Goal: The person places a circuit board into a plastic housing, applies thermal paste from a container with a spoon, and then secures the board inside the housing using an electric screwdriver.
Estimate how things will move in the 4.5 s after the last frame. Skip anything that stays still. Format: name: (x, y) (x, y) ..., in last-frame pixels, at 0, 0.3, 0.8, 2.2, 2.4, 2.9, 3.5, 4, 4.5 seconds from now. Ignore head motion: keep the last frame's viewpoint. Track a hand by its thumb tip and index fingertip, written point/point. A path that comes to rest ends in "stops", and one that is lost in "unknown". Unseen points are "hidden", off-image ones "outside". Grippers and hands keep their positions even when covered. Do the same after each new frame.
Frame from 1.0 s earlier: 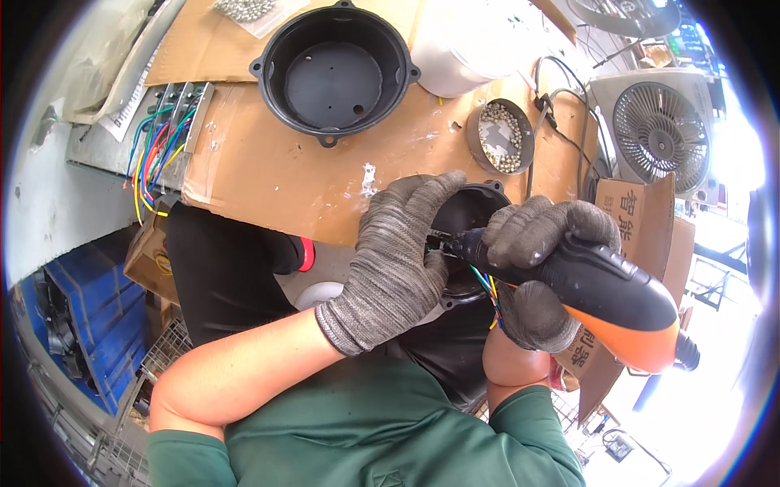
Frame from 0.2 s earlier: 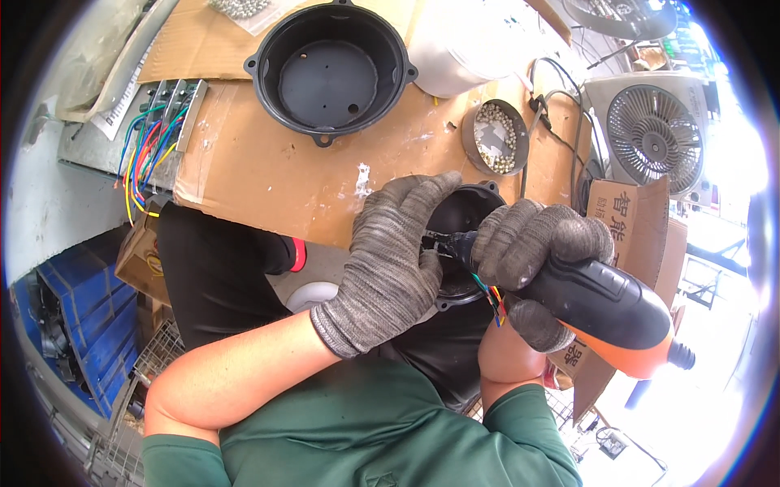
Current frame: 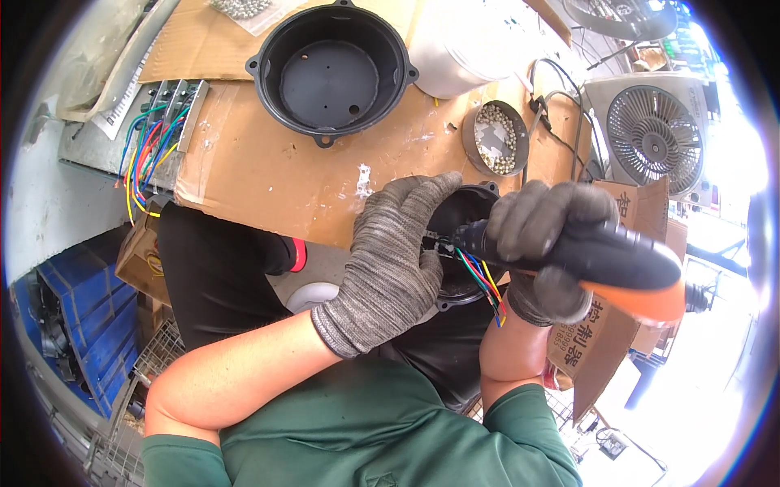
orange and black electric screwdriver: (583, 253) (586, 251) (565, 295) (637, 303) (621, 281) (568, 240) (602, 308) (562, 239) (581, 245)
black round housing with wired circuit board: (461, 243) (463, 244) (463, 244) (451, 242) (439, 240) (417, 238) (406, 236) (398, 233) (451, 230)
left hand: (424, 247)/(454, 180) (426, 249)/(455, 179) (430, 246)/(452, 177) (409, 248)/(439, 188) (399, 249)/(431, 184) (395, 244)/(410, 173) (402, 231)/(394, 182) (387, 219)/(399, 159) (413, 270)/(426, 194)
right hand: (544, 298)/(578, 192) (546, 269)/(575, 170) (497, 317)/(550, 213) (581, 313)/(627, 206) (566, 293)/(584, 193) (513, 258)/(555, 180) (571, 365)/(631, 267) (514, 284)/(583, 202) (608, 221)/(595, 206)

